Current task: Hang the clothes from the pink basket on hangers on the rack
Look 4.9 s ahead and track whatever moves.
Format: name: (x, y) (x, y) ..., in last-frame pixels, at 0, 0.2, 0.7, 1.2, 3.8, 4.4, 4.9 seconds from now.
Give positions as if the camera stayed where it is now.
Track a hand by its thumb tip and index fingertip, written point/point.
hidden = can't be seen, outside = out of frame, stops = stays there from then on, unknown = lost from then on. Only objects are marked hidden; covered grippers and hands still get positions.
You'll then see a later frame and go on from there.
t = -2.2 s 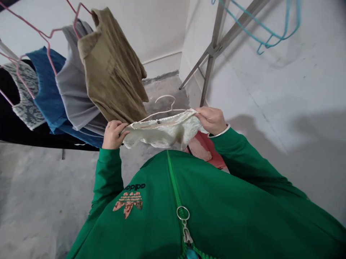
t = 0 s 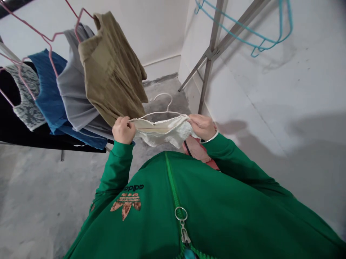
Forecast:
white lace top: (162, 132) (162, 134) (159, 134) (181, 139) (152, 59) stops
white hanger: (165, 112) (165, 112) (161, 113) (172, 110) hidden hidden (112, 21)
plain white top: hidden hidden hidden hidden hidden (217, 128) (185, 127)
left hand: (129, 123)/(132, 121) (134, 121)/(135, 122) (127, 121)/(127, 123) (138, 129)/(138, 121) (167, 164)/(167, 165) (187, 140)/(188, 144) (179, 136)/(179, 130)
right hand: (188, 120)/(184, 123) (188, 120)/(184, 122) (191, 124)/(189, 121) (206, 131)/(195, 132) unknown

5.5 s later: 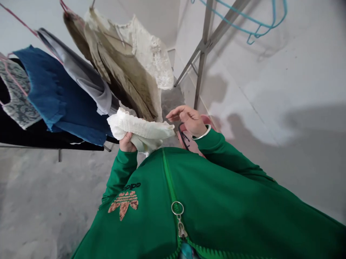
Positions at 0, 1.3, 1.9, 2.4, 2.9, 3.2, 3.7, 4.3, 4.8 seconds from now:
plain white top: (141, 131) (178, 130) (163, 125) (143, 138) (149, 133) (160, 129) (162, 135) (165, 130) (162, 131)
left hand: (132, 130)/(138, 118) (163, 135)/(164, 132) (137, 122)/(136, 116) (128, 119)/(130, 119) (118, 130)/(119, 124) (128, 134)/(129, 129) (133, 128)/(133, 131) (138, 129)/(139, 132) (130, 129)/(133, 128)
right hand: (180, 114)/(171, 115) (178, 121)/(171, 118) (187, 115)/(181, 107) (163, 146)/(160, 136) (178, 121)/(180, 119) (184, 117)/(188, 114) (190, 116)/(194, 112) (191, 116)/(192, 108) (190, 116)/(189, 110)

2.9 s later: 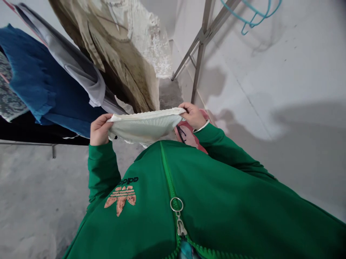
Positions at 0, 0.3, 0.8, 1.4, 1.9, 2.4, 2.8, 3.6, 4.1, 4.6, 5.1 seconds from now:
plain white top: (146, 126) (157, 122) (160, 127) (163, 122) (159, 124) (150, 129) (140, 133) (142, 119) (146, 125) (157, 131) (145, 129)
blue hanger: (251, 11) (251, 11) (251, 11) (251, 11) (251, 11) (251, 11) outside (202, 99) (181, 119) (166, 122) (154, 113)
left hand: (113, 122)/(114, 116) (124, 127)/(125, 122) (130, 120)/(129, 123) (135, 121)/(135, 125) (126, 122)/(129, 121) (143, 120)/(142, 125) (135, 121)/(137, 126) (138, 115)/(136, 108) (143, 115)/(145, 115) (155, 125)/(156, 124) (138, 119)/(139, 118)
right hand: (176, 113)/(178, 111) (182, 109)/(187, 106) (189, 106)/(192, 102) (189, 106)/(191, 99) (188, 107)/(188, 101) (225, 14)/(231, 8) outside (206, 103)/(202, 100) (186, 121)/(181, 122) (163, 124)/(160, 126) (161, 133)/(155, 131)

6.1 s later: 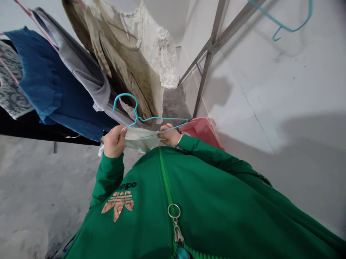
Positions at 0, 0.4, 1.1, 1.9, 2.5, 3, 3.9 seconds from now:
plain white top: (141, 140) (142, 137) (147, 132) (167, 130) (178, 130) (179, 140) (203, 66)
blue hanger: (142, 124) (138, 124) (138, 124) (167, 109) (170, 112) (179, 119) outside
left hand: (125, 129)/(127, 129) (122, 130)/(122, 128) (124, 130)/(126, 129) (118, 129)/(119, 130) (139, 122)/(141, 119) (145, 120)/(145, 123) (146, 131)/(148, 130)
right hand: (160, 141)/(158, 139) (173, 129)/(172, 130) (171, 126)/(168, 125) (204, 115)/(202, 115) (209, 119)/(206, 120) (209, 142)/(203, 142) (231, 47)/(227, 52)

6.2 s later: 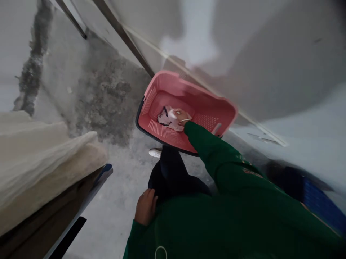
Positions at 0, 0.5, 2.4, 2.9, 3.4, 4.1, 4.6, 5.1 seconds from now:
white garment with navy trim: (171, 118) (171, 162) outside outside outside (125, 256) outside outside
left hand: (154, 196)/(155, 190) outside/(80, 201) unknown

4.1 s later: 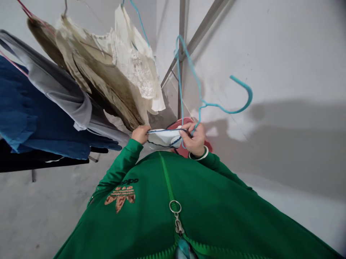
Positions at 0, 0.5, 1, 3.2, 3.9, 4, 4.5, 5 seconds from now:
white garment with navy trim: (164, 138) (163, 136) (144, 135) (142, 141) (149, 137) (150, 137) (145, 139) (151, 139)
blue hanger: (195, 97) (212, 95) hidden (144, 123) (147, 126) (148, 126) (137, 120) (151, 130)
left hand: (147, 134)/(152, 133) (141, 128)/(141, 128) (142, 122)/(146, 125) (126, 132)/(125, 132) (130, 135)/(129, 134) (130, 135)/(129, 135) (122, 131)/(122, 131) (136, 138)/(136, 138)
right hand: (180, 132)/(189, 133) (188, 127)/(195, 128) unknown

